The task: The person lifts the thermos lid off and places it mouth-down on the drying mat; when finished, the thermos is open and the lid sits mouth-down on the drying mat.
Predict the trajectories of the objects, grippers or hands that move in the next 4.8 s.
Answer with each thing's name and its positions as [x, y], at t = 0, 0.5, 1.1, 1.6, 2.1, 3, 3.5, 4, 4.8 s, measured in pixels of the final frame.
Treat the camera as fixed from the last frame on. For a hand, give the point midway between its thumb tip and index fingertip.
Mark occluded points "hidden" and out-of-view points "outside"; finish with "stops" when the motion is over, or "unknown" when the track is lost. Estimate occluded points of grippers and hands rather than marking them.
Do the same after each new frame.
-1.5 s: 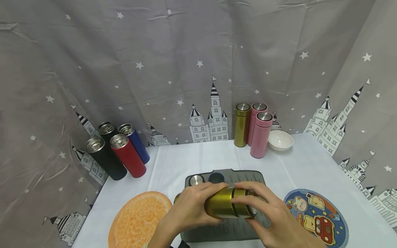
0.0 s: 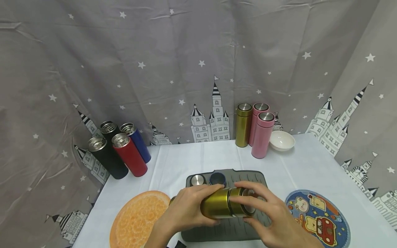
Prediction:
gold thermos body: [205, 205] [204, 207] [201, 213] [201, 215] [205, 214] [193, 202] [177, 192] [174, 192] [171, 193]
gold thermos lid: [241, 202] [241, 203] [237, 210] [235, 212] [240, 210] [251, 191] [246, 184] [241, 182] [235, 181]
left hand: [215, 204] [213, 206] [212, 215] [213, 217] [215, 215] [198, 201] [182, 188] [177, 187] [175, 187]
right hand: [230, 209] [229, 210] [227, 217] [224, 214] [224, 202] [239, 190] [233, 184] [229, 181] [224, 181]

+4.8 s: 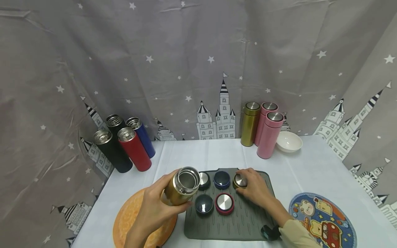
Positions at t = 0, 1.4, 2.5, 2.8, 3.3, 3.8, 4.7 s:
gold thermos body: [176, 191] [167, 179] [157, 146] [157, 140] stops
left hand: [180, 185] [167, 174] [149, 140] [150, 134] stops
right hand: [229, 180] [249, 213] [251, 225] stops

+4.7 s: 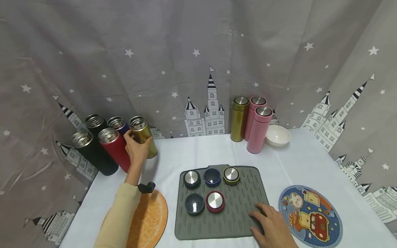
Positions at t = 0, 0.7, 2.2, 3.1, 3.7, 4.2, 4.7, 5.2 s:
left hand: [135, 133] [135, 136] [150, 154] [190, 130] [204, 125] [215, 119] [226, 118] [229, 116]

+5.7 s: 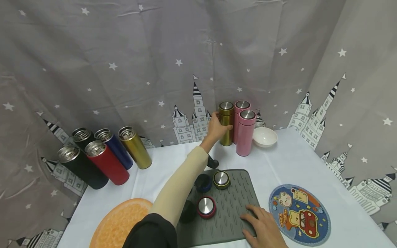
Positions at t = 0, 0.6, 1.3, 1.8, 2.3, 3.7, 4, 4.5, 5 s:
gold thermos body: [226, 128] [224, 130] [221, 133] [215, 133] [211, 146] [196, 211] [197, 221] [196, 231] [194, 232]
gold thermos lid: [226, 108] [224, 112] [224, 117] [222, 118] [225, 137] [233, 208] [234, 219] [235, 228] [233, 232]
left hand: [218, 119] [216, 120] [216, 124] [213, 126] [211, 145] [214, 209] [215, 220] [216, 228] [214, 231]
right hand: [233, 224] [233, 224] [232, 224] [232, 224] [231, 225] [228, 219] [225, 213] [222, 221] [221, 226]

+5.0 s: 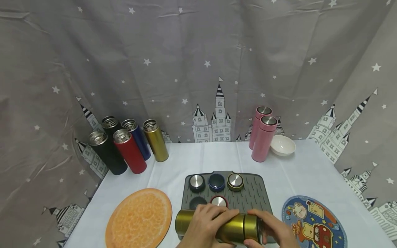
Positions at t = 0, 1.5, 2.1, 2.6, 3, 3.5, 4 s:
gold thermos body: [211, 226] [206, 227] [203, 230] [202, 239] [205, 236] stops
gold thermos lid: [252, 229] [245, 221] [245, 225] [237, 232] [240, 227] [242, 229] [240, 231]
left hand: [231, 228] [222, 223] [222, 232] [216, 234] [220, 231] stops
right hand: [239, 223] [230, 211] [228, 220] [220, 238] [226, 220] [226, 216] [225, 227]

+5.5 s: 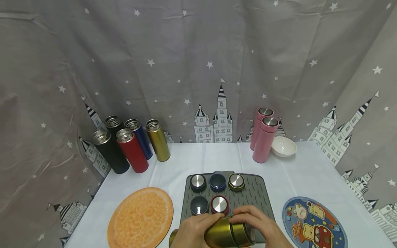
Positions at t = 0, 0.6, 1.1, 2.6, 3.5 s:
gold thermos body: [205, 236] [207, 237] [207, 238] [210, 243] [206, 233]
gold thermos lid: [242, 232] [244, 232] [245, 233] [245, 237] [255, 221]
left hand: [220, 231] [223, 234] [223, 234] [225, 240] [210, 231]
right hand: [225, 232] [227, 221] [229, 225] [228, 229] [238, 217]

